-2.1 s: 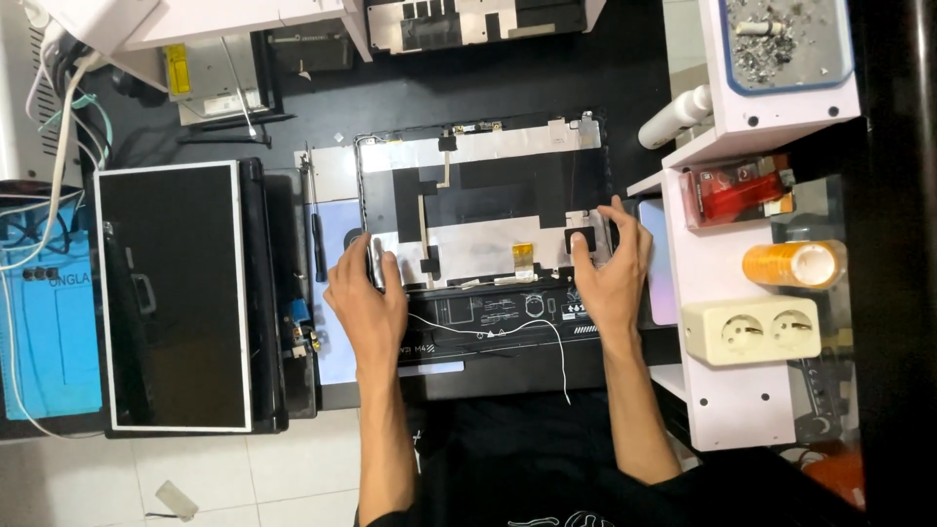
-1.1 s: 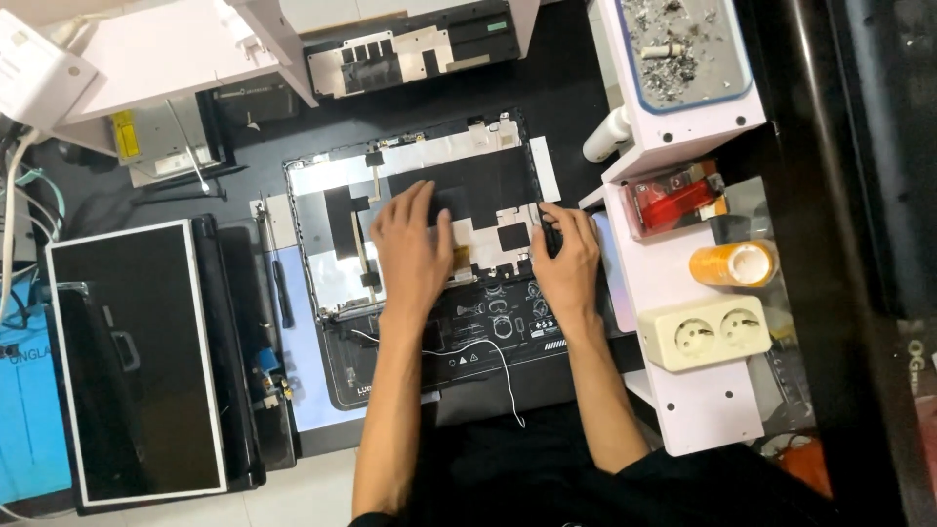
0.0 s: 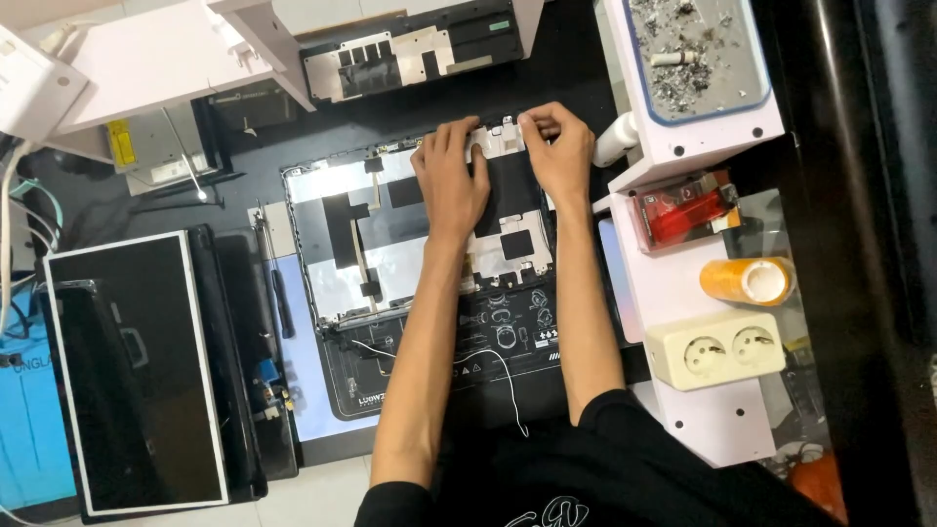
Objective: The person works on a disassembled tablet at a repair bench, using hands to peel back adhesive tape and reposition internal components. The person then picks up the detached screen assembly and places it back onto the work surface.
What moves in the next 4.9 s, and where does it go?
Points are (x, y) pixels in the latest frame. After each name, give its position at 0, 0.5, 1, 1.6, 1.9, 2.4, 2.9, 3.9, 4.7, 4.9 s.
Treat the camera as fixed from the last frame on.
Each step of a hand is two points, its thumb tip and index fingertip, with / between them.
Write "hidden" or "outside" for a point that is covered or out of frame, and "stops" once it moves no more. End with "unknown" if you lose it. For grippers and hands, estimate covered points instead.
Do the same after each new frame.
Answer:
left hand: (476, 149)/(473, 121) (465, 143)/(467, 119) (460, 145)/(469, 119) (470, 150)/(483, 120) (469, 151)/(481, 118) (471, 147)/(482, 121) (470, 149)/(481, 116) (486, 145)/(488, 108) (497, 142)/(496, 108) (497, 140)/(498, 107)
right hand: (524, 116)/(528, 117) (525, 98)/(528, 105) (508, 97)/(510, 101) (510, 97)/(517, 101) (511, 99)/(518, 104) (514, 98)/(519, 105) (514, 99)/(519, 105) (513, 95)/(522, 100) (520, 102)/(524, 103) (519, 103)/(525, 103)

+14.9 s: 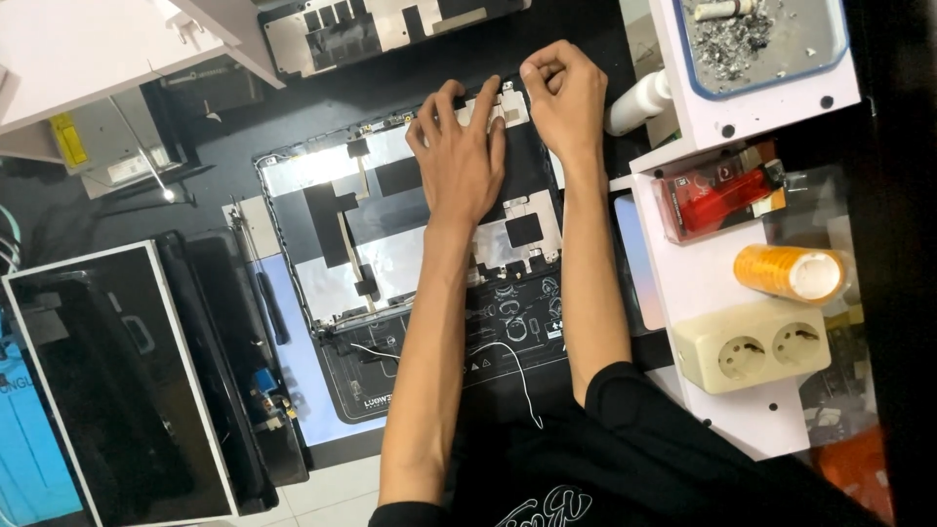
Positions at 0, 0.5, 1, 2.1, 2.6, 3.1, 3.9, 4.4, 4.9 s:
left hand: (498, 124)/(493, 82) (498, 123)/(495, 83) (498, 129)/(503, 84) (491, 132)/(496, 85) (488, 137)/(496, 75) (505, 131)/(513, 80) stops
right hand: (527, 64)/(530, 67) (519, 75)/(529, 75) (517, 76)/(525, 71) (531, 70)/(531, 66) (532, 65)/(532, 62) (533, 66)/(533, 64) (534, 85)/(534, 84) (531, 89)/(533, 84) (527, 98)/(529, 91)

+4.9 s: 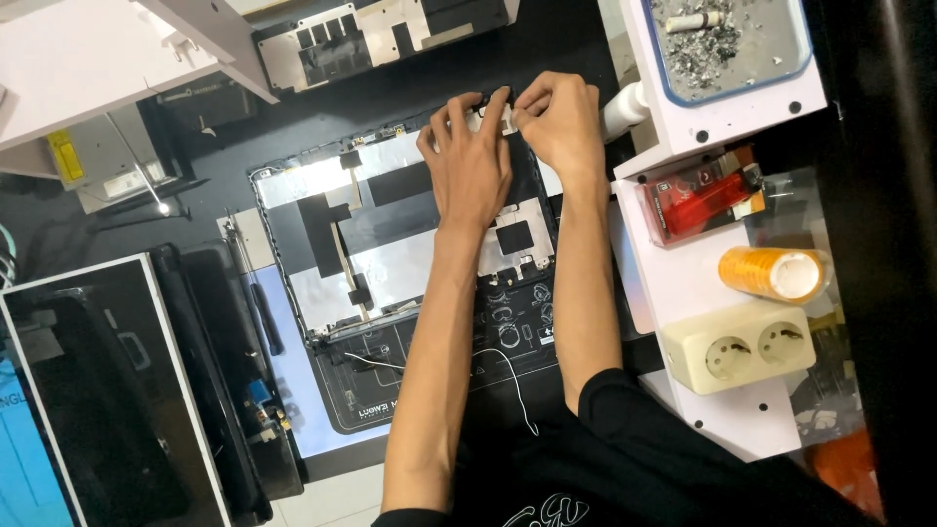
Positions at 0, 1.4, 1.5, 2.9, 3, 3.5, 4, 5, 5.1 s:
left hand: (498, 140)/(502, 91) (498, 136)/(495, 85) (498, 140)/(502, 92) (497, 134)/(490, 93) (496, 139)/(499, 97) (495, 143)/(511, 109) stops
right hand: (518, 109)/(520, 101) (523, 123)/(514, 97) (522, 121)/(516, 96) (535, 117)/(540, 119) (536, 116)/(540, 119) (534, 119)/(537, 123) (528, 124)/(533, 129) stops

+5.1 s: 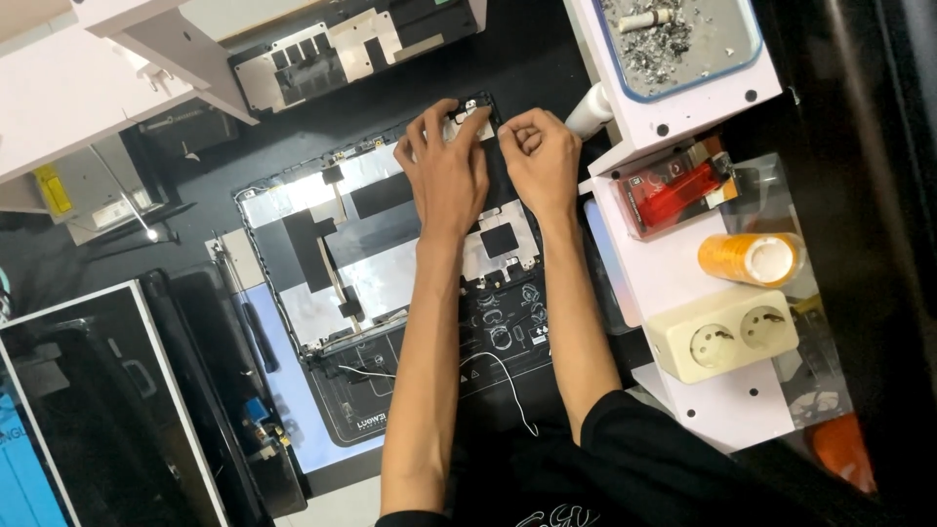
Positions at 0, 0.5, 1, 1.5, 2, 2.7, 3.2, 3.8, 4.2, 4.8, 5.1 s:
left hand: (473, 149)/(483, 113) (476, 150)/(484, 112) (476, 148)/(484, 110) (478, 146)/(483, 111) (476, 148)/(482, 112) (475, 147)/(481, 113) (474, 150)/(481, 114) (472, 144)/(482, 120) (478, 161)/(501, 139) (478, 167)/(498, 152) (479, 172)/(501, 157)
right hand: (504, 130)/(508, 131) (501, 136)/(505, 134) (496, 141)/(502, 129) (493, 151)/(494, 136) (495, 152)/(504, 144) (503, 150)/(515, 150) (508, 149)/(517, 148) (507, 171)/(515, 163) (509, 175)/(514, 176) stops

